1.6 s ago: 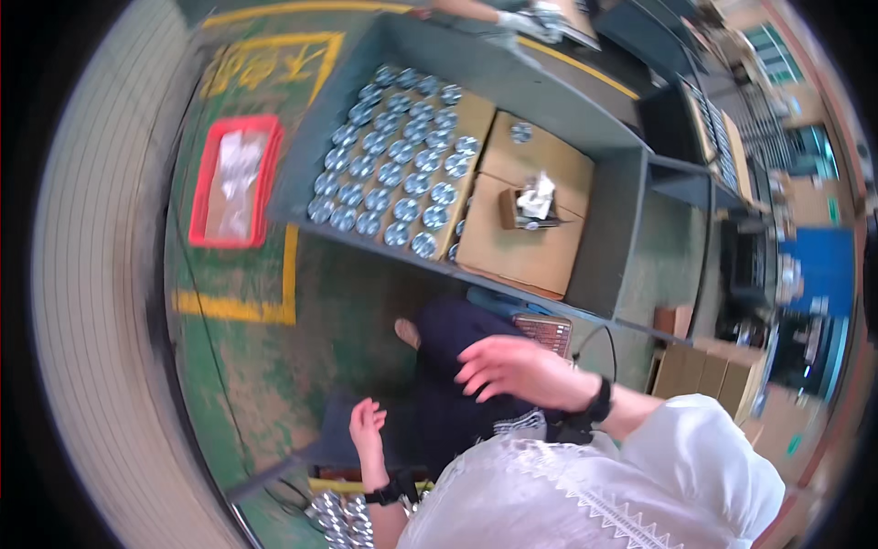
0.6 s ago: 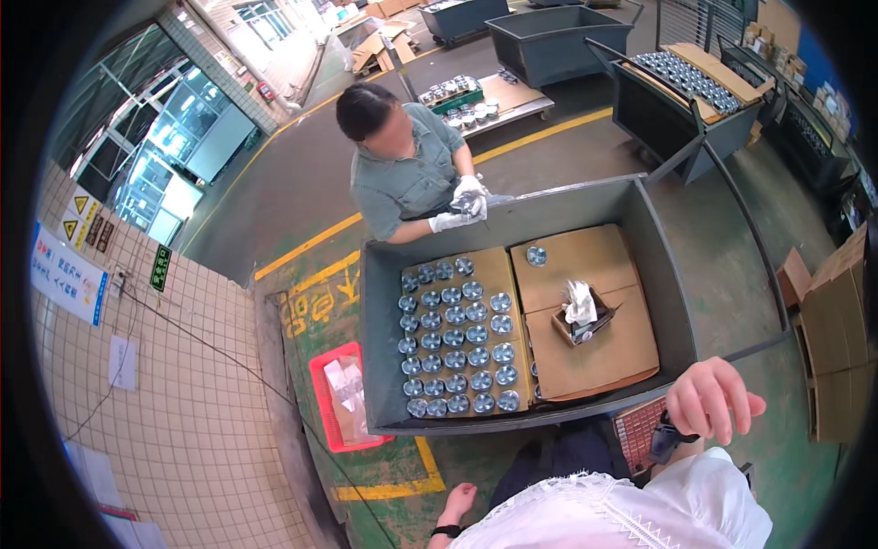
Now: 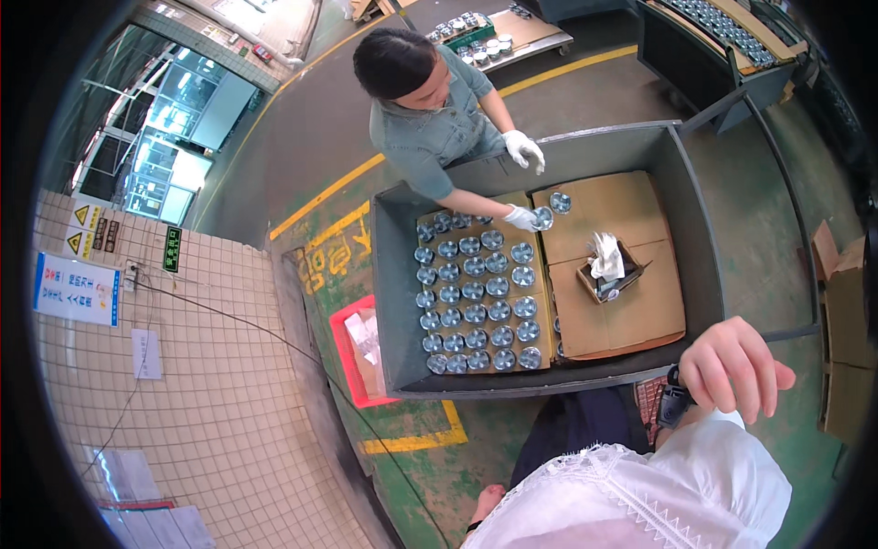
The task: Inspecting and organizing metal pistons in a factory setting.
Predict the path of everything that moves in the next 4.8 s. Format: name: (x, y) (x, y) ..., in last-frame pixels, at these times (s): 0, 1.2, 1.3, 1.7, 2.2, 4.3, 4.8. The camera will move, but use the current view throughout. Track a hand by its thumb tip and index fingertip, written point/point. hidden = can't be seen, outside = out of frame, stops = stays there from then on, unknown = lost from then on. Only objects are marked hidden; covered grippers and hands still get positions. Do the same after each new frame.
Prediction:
left hand: (498, 486)/(501, 487) (530, 511)/(531, 506) (530, 527)/(534, 523) (503, 519)/(516, 514) (530, 490)/(532, 485) (533, 433)/(534, 431) (545, 506)/(536, 502)
right hand: (796, 373)/(766, 414) (559, 441)/(562, 438) (564, 438)/(564, 433) (563, 465)/(560, 459) (591, 442)/(602, 429) (522, 461)/(519, 458) (556, 424)/(547, 422)

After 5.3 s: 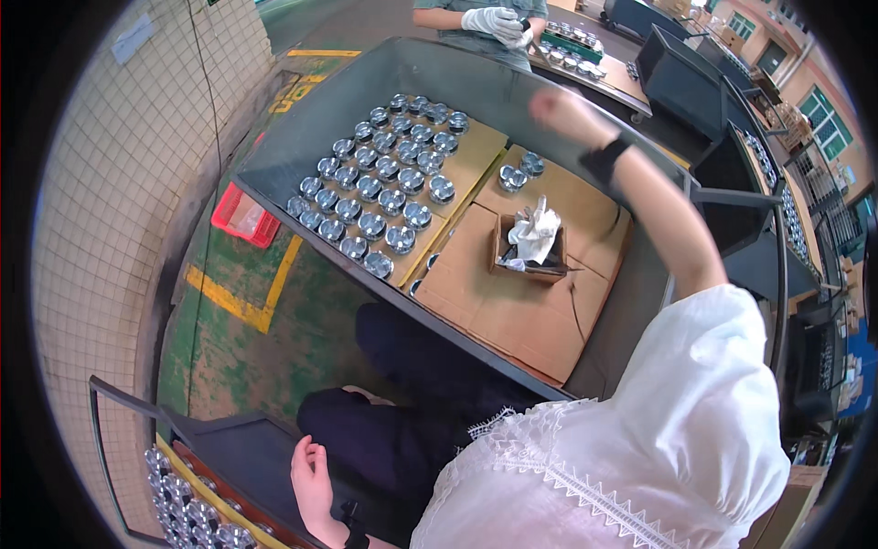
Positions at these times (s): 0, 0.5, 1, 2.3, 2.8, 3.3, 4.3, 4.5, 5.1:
left hand: (317, 450)/(309, 440) (339, 444)/(328, 434) (330, 408)/(320, 392) (323, 442)/(336, 420) (314, 432)/(300, 429) (363, 424)/(331, 410) (318, 451)/(319, 446) (303, 463)/(295, 457) (321, 434)/(314, 422)
right hand: (537, 107)/(533, 108) (524, 235)/(523, 222) (472, 226)/(468, 219) (348, 345)/(360, 358) (345, 335)/(333, 318) (370, 364)/(346, 340) (543, 235)/(544, 229) (530, 234)/(526, 223) (520, 220)/(519, 219)

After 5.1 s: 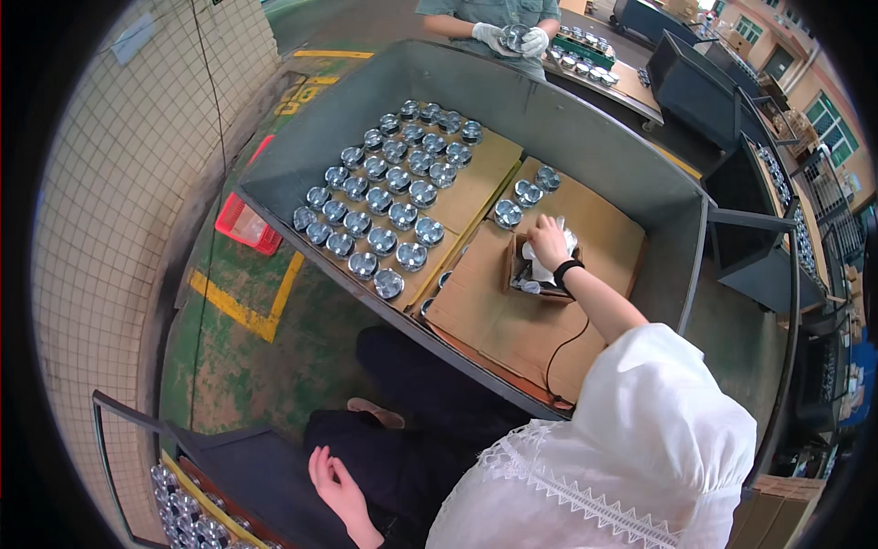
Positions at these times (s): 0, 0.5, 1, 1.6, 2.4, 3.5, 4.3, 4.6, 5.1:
white work glove: (560, 235) (462, 240) (331, 273) (287, 268) (262, 383) (304, 399) (305, 408) (300, 400) (323, 409)
left hand: (333, 461)/(325, 449) (360, 429)/(353, 410) (342, 416)/(332, 397) (350, 383)/(343, 367) (335, 419)/(324, 409) (310, 409)/(304, 408) (324, 419)/(316, 416) (325, 417)/(319, 413) (339, 419)/(334, 416)
right hand: (531, 240)/(530, 239) (471, 216)/(468, 210) (342, 253)/(341, 250) (325, 241)/(324, 232) (296, 368)/(296, 360) (298, 414)/(303, 410) (315, 405)/(310, 410) (301, 399)/(289, 404) (313, 419)/(315, 424)

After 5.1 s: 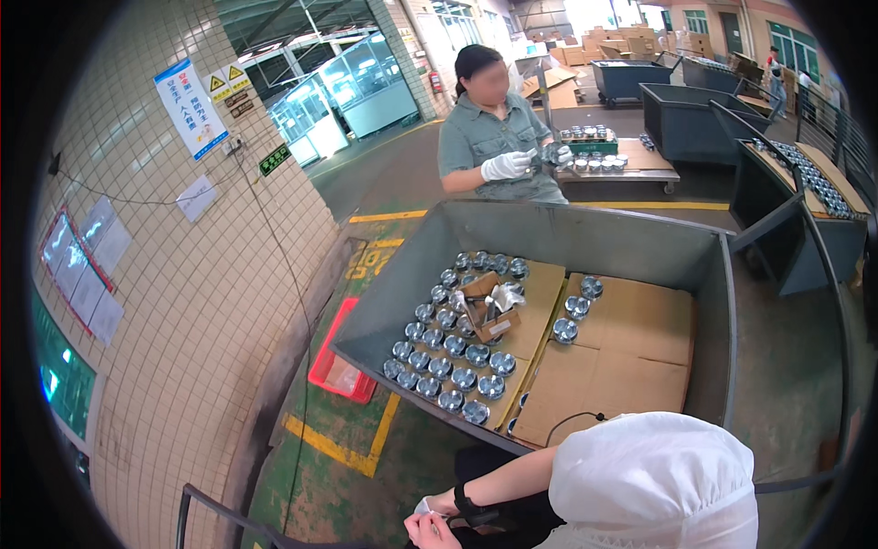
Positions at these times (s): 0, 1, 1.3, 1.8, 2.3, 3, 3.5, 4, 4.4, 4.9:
white work glove: (423, 509) (400, 508) (401, 507) (400, 500) (408, 498) (400, 498) (386, 499) (394, 492) (394, 489) (392, 481)
left hand: (437, 516)/(432, 515) (428, 520)/(428, 520) (430, 524)/(427, 522) (426, 522)/(425, 520) (427, 524)/(427, 524) (419, 525)/(424, 525) (423, 521)/(424, 516) (404, 516)/(408, 510) (414, 515)/(418, 517) (416, 494)/(404, 497)
right hand: (414, 523)/(415, 527) (377, 497)/(379, 524) (380, 488)/(381, 517) (377, 486)/(374, 501) (385, 500)/(381, 498) (388, 469)/(375, 489) (366, 472)/(350, 493) (370, 464)/(355, 482) (361, 462)/(343, 480) (376, 486)/(365, 473)

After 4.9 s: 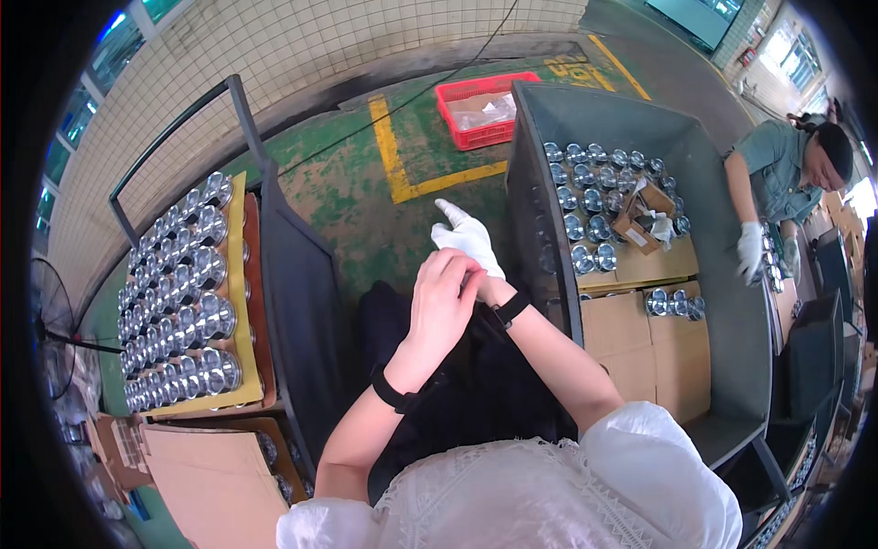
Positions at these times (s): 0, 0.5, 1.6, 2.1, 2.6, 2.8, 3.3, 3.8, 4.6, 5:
white work glove: (466, 240) (478, 239) (482, 295) hidden hidden hidden hidden hidden hidden hidden
white work glove: (661, 228) (661, 228) (661, 228) (663, 236) (658, 234) (669, 224) (664, 214) (556, 296) (459, 278) (475, 289)
left hand: (481, 278)/(472, 270) (480, 275)/(480, 271) (501, 340)/(502, 337) (398, 308)/(398, 296) (426, 320)/(426, 309) (430, 322)/(432, 312) (475, 323)/(481, 297) (523, 298)/(554, 301) (418, 266)/(425, 268) (478, 318)/(474, 291)
right hand: (440, 227)/(440, 205) (446, 225)/(450, 217) (436, 304)/(441, 294) (653, 258)/(667, 246) (660, 232)/(665, 226) (677, 226)/(679, 215) (711, 235)/(690, 213) (629, 342)/(587, 300) (514, 351)/(506, 316) (498, 330)/(499, 323)

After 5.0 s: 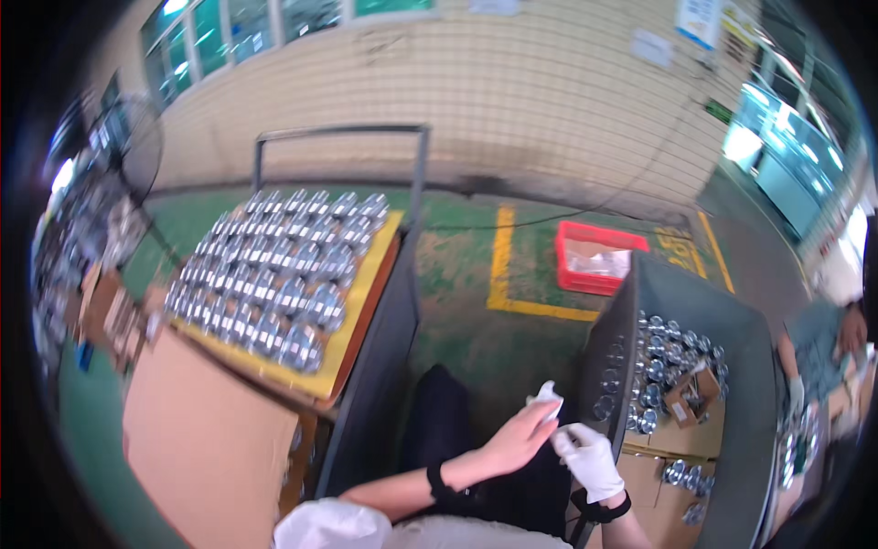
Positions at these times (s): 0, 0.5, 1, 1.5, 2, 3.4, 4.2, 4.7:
white work glove: (546, 404) (555, 430) (530, 435) (551, 427) (552, 428) (573, 423) (560, 425) (548, 426)
left hand: (551, 423)/(556, 401) (557, 457)/(562, 445) (525, 442)/(527, 438) (543, 425)/(547, 425) (545, 414)/(557, 418) (544, 385)/(559, 386) (533, 426)/(536, 420) (523, 435)/(527, 424)
right hand: (558, 439)/(560, 435) (551, 453)/(552, 450) (519, 469)/(525, 470) (517, 466)/(523, 470) (497, 466)/(503, 468) (486, 467)/(488, 464) (526, 432)/(531, 430) (503, 431)/(508, 425)

